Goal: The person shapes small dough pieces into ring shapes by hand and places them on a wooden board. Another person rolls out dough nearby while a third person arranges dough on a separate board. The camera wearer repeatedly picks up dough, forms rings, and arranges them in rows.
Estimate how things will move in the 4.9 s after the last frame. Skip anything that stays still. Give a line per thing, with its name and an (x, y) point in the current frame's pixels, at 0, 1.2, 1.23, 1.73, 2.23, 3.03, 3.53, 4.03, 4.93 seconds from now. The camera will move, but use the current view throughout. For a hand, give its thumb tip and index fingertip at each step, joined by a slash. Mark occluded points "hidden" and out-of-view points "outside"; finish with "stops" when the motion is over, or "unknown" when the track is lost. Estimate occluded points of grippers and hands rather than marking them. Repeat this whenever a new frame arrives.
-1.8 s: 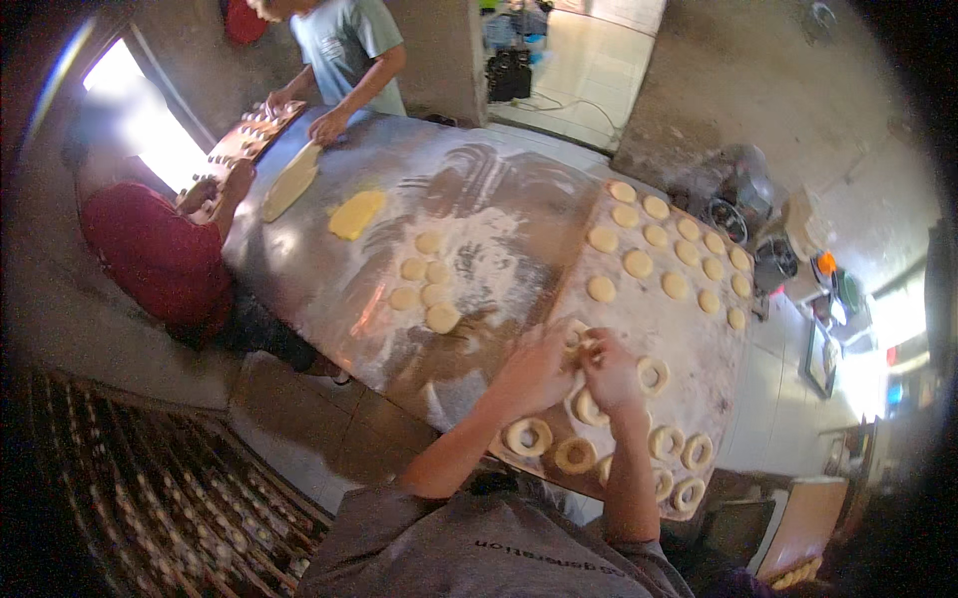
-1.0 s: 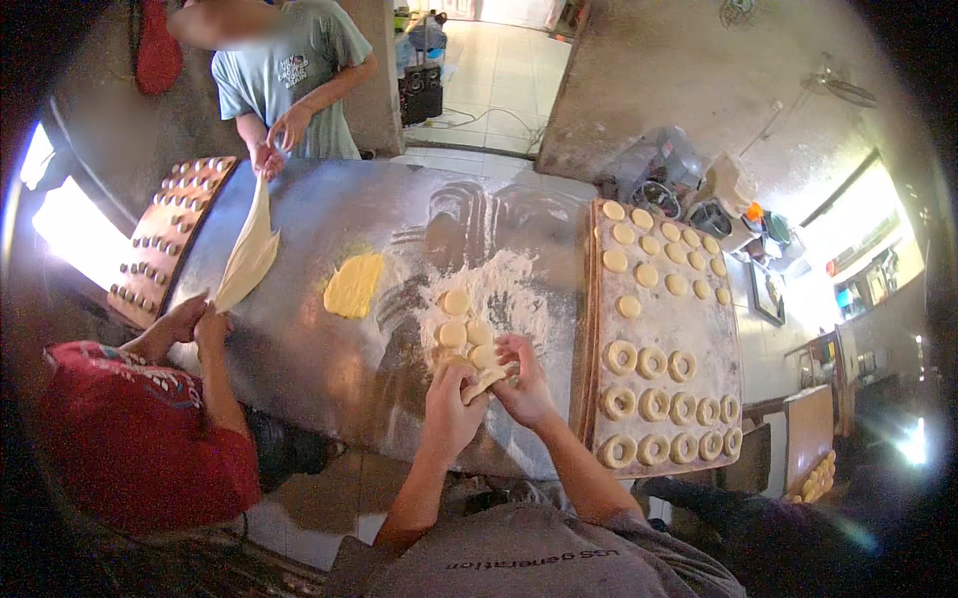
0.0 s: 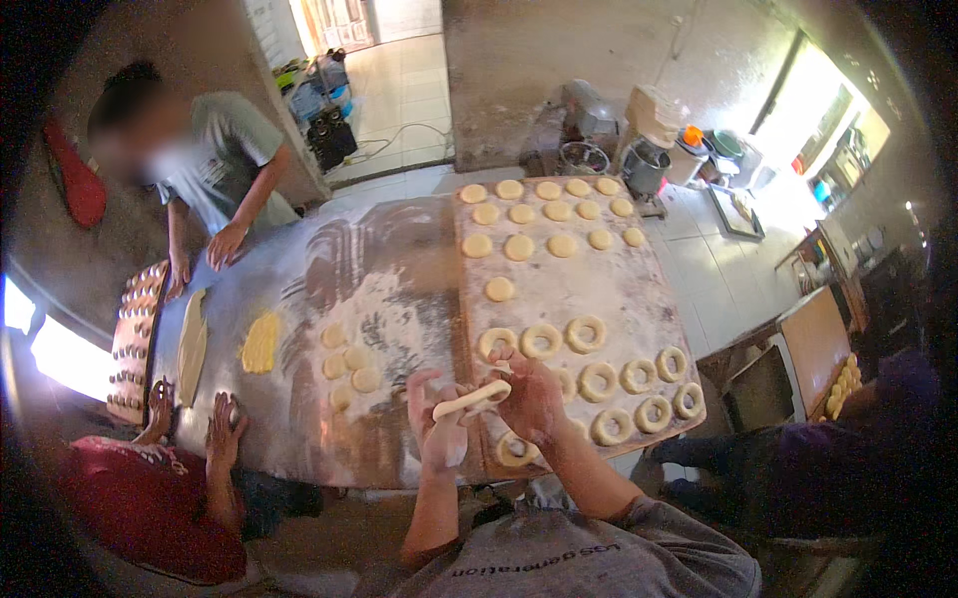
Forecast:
dough piece shaped into a ring: (472, 399) (650, 344) (650, 339) (626, 335) stops
dough piece shaped into a ring: (364, 380) (364, 380) (364, 380) (364, 380) (364, 380) (377, 390) (384, 389) (577, 354) (662, 318)
left hand: (457, 399)/(443, 373) (649, 312)/(632, 301) (646, 305)/(626, 290) (614, 334)/(612, 288) (470, 388)/(459, 365) (373, 395)/(365, 382) (368, 388)/(369, 366) (547, 315)/(553, 313) (660, 273)/(633, 262)
right hand: (499, 379)/(489, 365) (665, 298)/(635, 287) (659, 296)/(639, 285) (627, 329)/(645, 292) (480, 366)/(484, 348) (385, 368)/(385, 338) (393, 364)/(388, 352) (597, 315)/(566, 295) (685, 291)/(695, 283)

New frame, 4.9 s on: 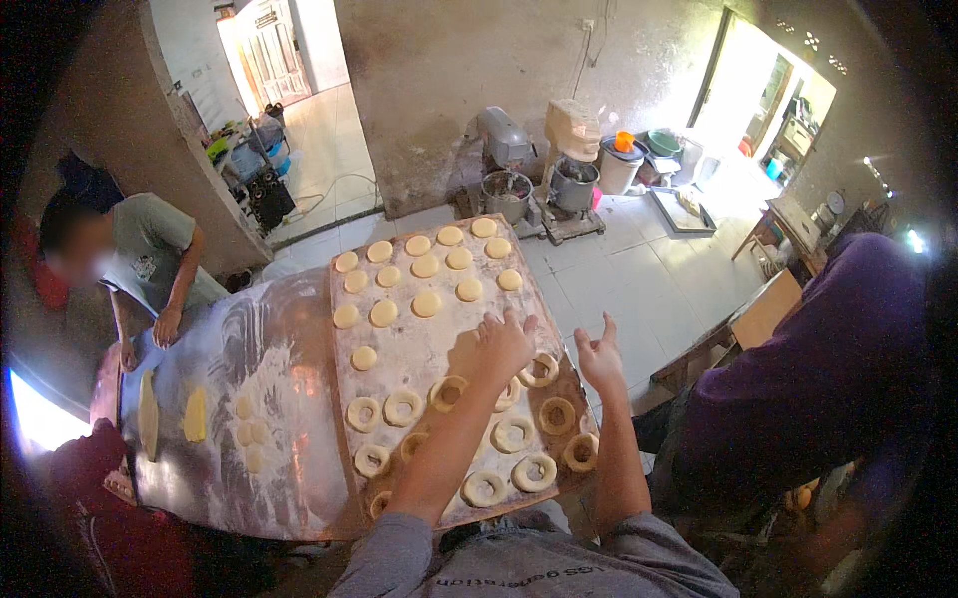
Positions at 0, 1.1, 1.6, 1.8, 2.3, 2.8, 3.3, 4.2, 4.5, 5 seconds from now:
dough piece shaped into a ring: (427, 302) (291, 381) (237, 411) (231, 412) (238, 420) (307, 388) (364, 351) (352, 367) stops
dough piece shaped into a ring: (364, 357) (289, 458) (281, 451) (281, 451) (281, 451) (281, 451) (281, 451) (274, 450) (248, 452) (229, 447)
left hand: (532, 315)/(505, 306) (298, 453)/(290, 442) (252, 417)/(249, 408) (248, 419)/(239, 403) (245, 410)/(250, 397) (306, 368)/(310, 365) (352, 328)/(349, 326) (279, 456)/(270, 450) (262, 459)/(260, 451) (233, 444)/(228, 425)
right hand: (572, 328)/(591, 313) (307, 373)/(306, 356) (260, 409)/(259, 389) (251, 390)/(244, 369) (243, 395)/(254, 371) (324, 350)/(313, 342) (366, 310)/(353, 312) (296, 451)/(299, 438) (267, 453)/(271, 432) (251, 432)/(244, 412)

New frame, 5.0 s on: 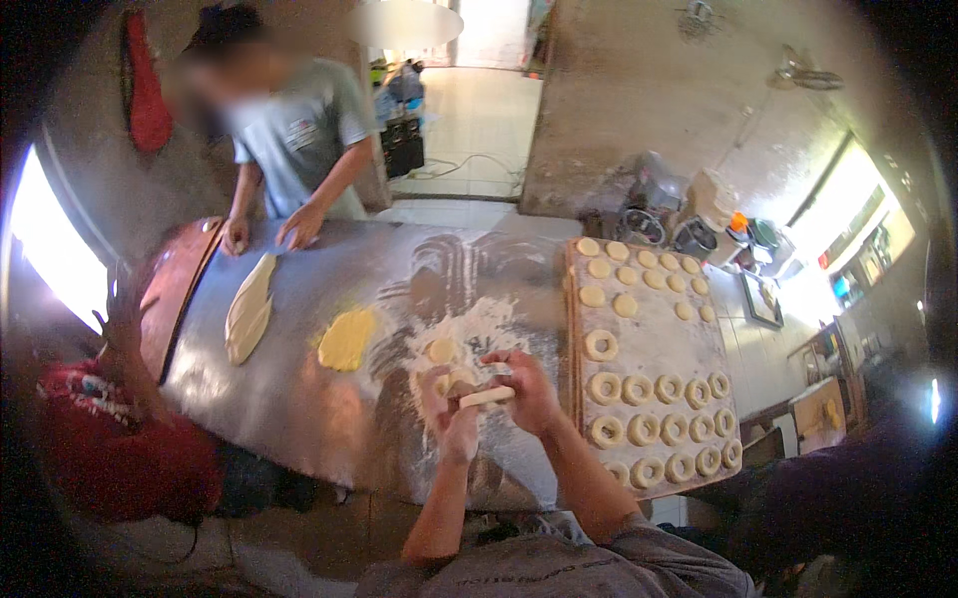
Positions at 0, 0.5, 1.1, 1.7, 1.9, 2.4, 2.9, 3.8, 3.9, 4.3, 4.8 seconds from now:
dough piece shaped into a ring: (485, 396) (575, 381) (675, 365) (627, 353) (622, 345) (631, 349) stops
dough piece shaped into a ring: (459, 381) (459, 381) (459, 381) (459, 381) (459, 381) (459, 381) (464, 388) (579, 376) (626, 375) (683, 361) (656, 353)
left hand: (465, 393)/(449, 369) (552, 367)/(554, 359) (653, 349)/(646, 339) (619, 321)/(592, 298) (609, 346)/(595, 312) (490, 394)/(478, 382) (468, 396)/(461, 385) (556, 353)/(562, 353) (585, 348)/(592, 351) (664, 336)/(658, 338) (656, 314)/(633, 295)
right hand: (498, 384)/(483, 360) (576, 362)/(557, 347) (682, 338)/(653, 323) (627, 321)/(641, 301) (614, 346)/(631, 314) (478, 380)/(483, 365) (473, 381)/(475, 352) (619, 337)/(585, 326) (656, 337)/(619, 324) (707, 339)/(683, 321) (660, 325)/(674, 312)

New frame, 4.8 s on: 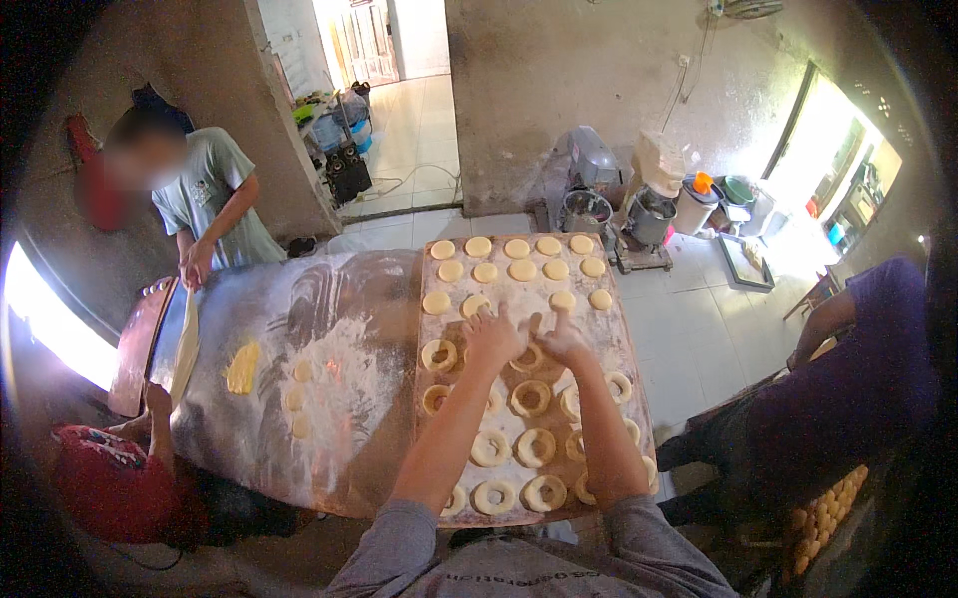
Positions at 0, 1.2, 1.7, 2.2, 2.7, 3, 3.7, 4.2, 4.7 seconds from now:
dough piece shaped into a ring: (299, 426) (300, 414) (294, 404) (425, 395) (557, 367) (564, 353) (499, 345) (530, 347) (562, 349)
dough piece shaped into a ring: (293, 398) (293, 398) (293, 398) (293, 398) (293, 398) (293, 398) (293, 398) (291, 406) (269, 396)
left hand: (518, 309)/(494, 290) (298, 422)/(297, 413) (271, 405)/(270, 388) (397, 368)/(409, 372) (533, 341)/(535, 335) (562, 299)/(545, 295) (469, 373)/(454, 342) (311, 424)/(314, 425) (286, 399)/(273, 382)
right hand: (526, 321)/(559, 300) (310, 413)/(307, 393) (312, 388)/(310, 372) (410, 375)/(410, 348) (573, 334)/(556, 313) (570, 314)/(591, 295) (479, 347)/(484, 315) (307, 402)/(303, 390) (297, 393)/(295, 360)

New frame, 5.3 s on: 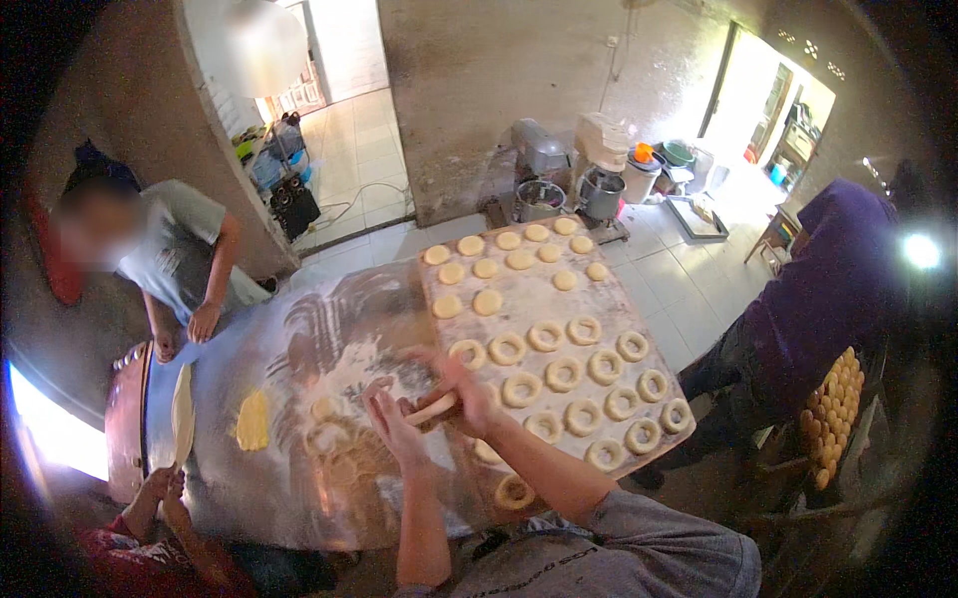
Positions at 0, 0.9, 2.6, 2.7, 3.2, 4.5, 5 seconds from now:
dough piece shaped into a ring: (433, 408) (634, 309) (620, 315) stops
dough piece shaped into a ring: (597, 271) (597, 271) (322, 433) (311, 437) (305, 445) (583, 273) (537, 293)
dough piece shaped into a ring: (486, 302) (486, 302) (486, 302) (486, 302) (486, 302) (486, 302) (509, 290)
left hand: (390, 392)/(393, 380) (624, 274)/(601, 272) (344, 441)/(340, 435) (331, 441)/(325, 435) (326, 441)/(300, 421) (540, 269)/(531, 265) (522, 298)/(491, 273)
right hand: (442, 368)/(414, 345) (625, 277)/(615, 275) (344, 432)/(332, 412) (335, 434)/(323, 408) (332, 425)/(323, 410) (562, 257)/(534, 257) (526, 298)/(540, 265)

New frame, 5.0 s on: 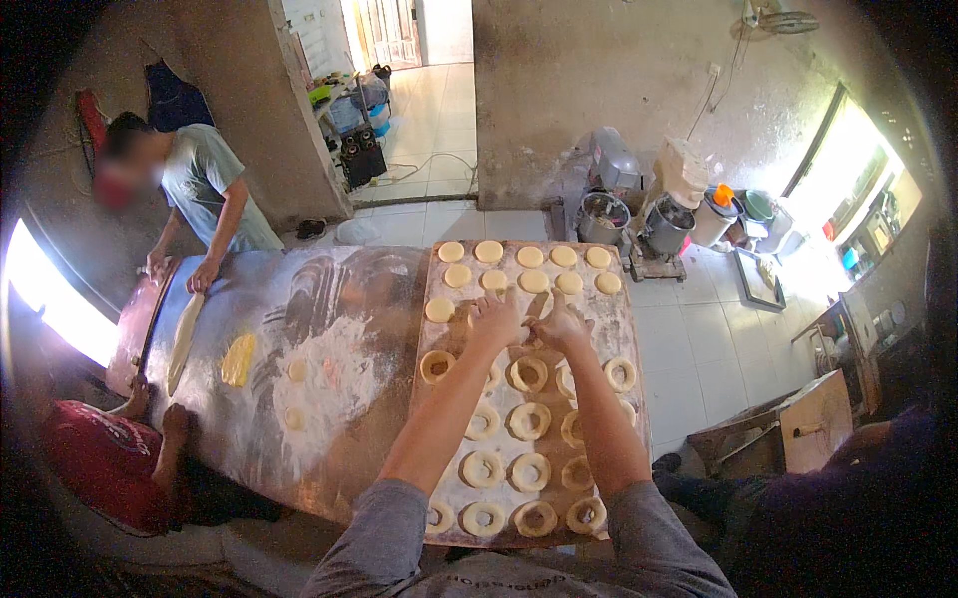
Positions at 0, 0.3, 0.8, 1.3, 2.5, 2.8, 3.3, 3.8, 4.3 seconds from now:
dough piece shaped into a ring: (530, 326) (504, 331) stops
dough piece shaped into a ring: (510, 312) (526, 308) (330, 347) (278, 357) (425, 368) (559, 346) (580, 331) (575, 332) (569, 334)
round dough disc: (439, 309) (443, 308) (328, 405) (327, 407) (327, 407) (327, 407) (327, 407) (327, 407) (308, 405)
left hand: (527, 321)/(504, 284) (460, 307)/(439, 287) (336, 392)/(330, 378) (307, 367)/(305, 358) (419, 337)/(426, 333) (541, 315)/(541, 309) (580, 293)/(556, 273) (540, 330)/(523, 287) (324, 424)/(323, 422)
right hand: (534, 320)/(562, 289) (516, 319)/(531, 300) (348, 348)/(351, 332) (319, 353)/(315, 324) (455, 355)/(437, 320) (599, 315)/(565, 297) (590, 308)/(613, 285) (549, 331)/(565, 293) (334, 406)/(340, 389)

